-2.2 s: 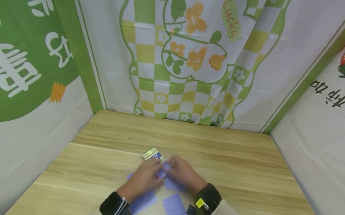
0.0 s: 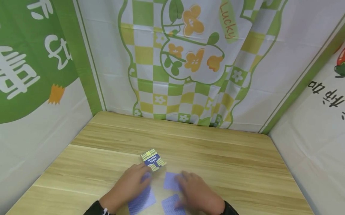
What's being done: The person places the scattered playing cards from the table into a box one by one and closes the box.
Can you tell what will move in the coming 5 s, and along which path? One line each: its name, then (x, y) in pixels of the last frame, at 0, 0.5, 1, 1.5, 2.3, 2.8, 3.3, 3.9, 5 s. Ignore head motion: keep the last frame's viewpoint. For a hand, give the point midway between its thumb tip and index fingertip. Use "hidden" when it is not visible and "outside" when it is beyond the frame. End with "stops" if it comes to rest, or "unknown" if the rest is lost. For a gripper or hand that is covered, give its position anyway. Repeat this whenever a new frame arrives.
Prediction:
blue-backed playing card: (142, 202) (144, 197) (148, 200) (149, 200) (151, 196) (154, 196) (161, 198) (167, 194) (168, 174)
blue-backed playing card: (174, 182) (174, 182) (170, 176) (169, 175) (169, 173) (169, 173) (169, 173) (169, 173) hidden
blue-backed playing card: (174, 206) (173, 206) (168, 201) (167, 200) hidden hidden (168, 198) stops
blue-backed playing card: (143, 177) (142, 178) (140, 182) (140, 181) (141, 181) (147, 180) (149, 180) (150, 188) (149, 186)
left hand: (148, 173) (142, 194) (144, 197) (144, 198) (147, 197) (148, 195) (151, 197) (151, 170) (151, 164)
right hand: (170, 190) (171, 190) (165, 182) (164, 183) (153, 199) (149, 193) (157, 183) (166, 180) (172, 169)

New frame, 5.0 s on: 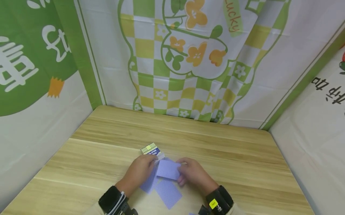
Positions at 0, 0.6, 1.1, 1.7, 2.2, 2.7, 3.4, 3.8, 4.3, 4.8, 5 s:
blue-backed playing card: (169, 170) (169, 169) (170, 169) (169, 167) (166, 166) (166, 166) (166, 166) (165, 165) (164, 164) (161, 161) hidden
right hand: (172, 165) (173, 164) (174, 164) (173, 162) (168, 163) (169, 164) (169, 167) (168, 167) (164, 168) (164, 156) (169, 154)

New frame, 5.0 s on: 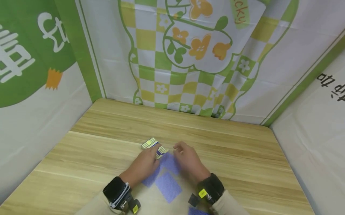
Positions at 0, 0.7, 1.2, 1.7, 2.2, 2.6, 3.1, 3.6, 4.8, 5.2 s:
blue-backed playing card: (171, 164) (173, 161) (177, 163) (177, 167) (175, 169) stops
blue-backed playing card: (169, 188) (172, 185) (179, 187) (184, 192) (186, 197) stops
blue-backed playing card: (150, 177) (151, 177) (150, 174) (150, 173) (151, 174) (150, 174) (150, 175) (151, 175) (156, 185) (160, 184)
left hand: (156, 152) (151, 160) (147, 165) (148, 173) (147, 171) (145, 171) (145, 171) (146, 172) (151, 177) (157, 180)
right hand: (170, 149) (169, 160) (173, 162) (174, 166) (169, 168) (167, 169) (167, 169) (167, 168) (166, 170) (169, 169)

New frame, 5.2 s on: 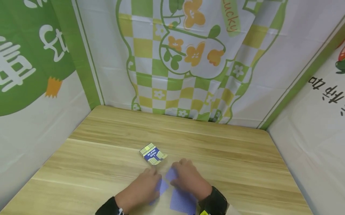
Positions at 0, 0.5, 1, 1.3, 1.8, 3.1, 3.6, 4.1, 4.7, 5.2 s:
blue-backed playing card: (172, 176) (171, 175) (170, 175) (170, 175) (171, 174) (174, 172) (174, 169) (167, 169) (166, 167) (165, 166)
blue-backed playing card: (158, 189) (159, 187) (159, 187) (159, 187) (160, 187) (149, 188) stops
left hand: (155, 184) (157, 183) (155, 184) (156, 184) (155, 184) (153, 168) (149, 161) (150, 158) (151, 159) (153, 161)
right hand: (168, 173) (167, 173) (168, 174) (168, 175) (168, 174) (174, 166) (175, 163) (169, 162) stops

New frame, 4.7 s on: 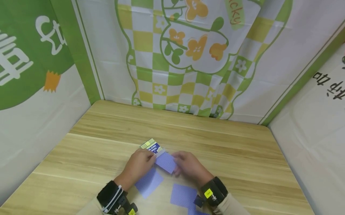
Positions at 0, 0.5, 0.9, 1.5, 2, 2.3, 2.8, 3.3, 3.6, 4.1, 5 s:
blue-backed playing card: (184, 196) (184, 196) (184, 196) (184, 196) (184, 196) (183, 196) (181, 188) (175, 180) stops
blue-backed playing card: (149, 183) (149, 183) (149, 183) (149, 183) (149, 183) (151, 184) (153, 182) (153, 184) (153, 186) (152, 192) (152, 192)
left hand: (151, 154) (153, 157) (158, 160) (154, 157) (154, 159) (154, 172) (155, 181) (167, 181) (167, 177) stops
right hand: (168, 157) (168, 158) (163, 154) (168, 168) (178, 188) (180, 195) (177, 187) (173, 179) stops

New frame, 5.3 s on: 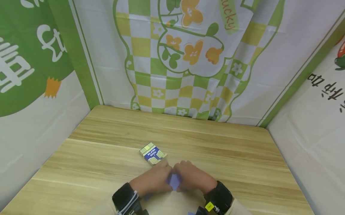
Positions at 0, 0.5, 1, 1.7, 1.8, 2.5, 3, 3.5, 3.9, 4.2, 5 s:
blue-backed playing card: (175, 182) (175, 181) (175, 180) (179, 174) (181, 172) (169, 171) (167, 169) (167, 167) (163, 163) (162, 163) (161, 160)
left hand: (166, 181) (167, 180) (167, 179) (164, 166) (162, 162) (149, 157) (151, 157) (152, 157) (153, 159) stops
right hand: (171, 181) (171, 181) (172, 180) (177, 167) (178, 166) (169, 165) (167, 162) (166, 161) (163, 158) stops

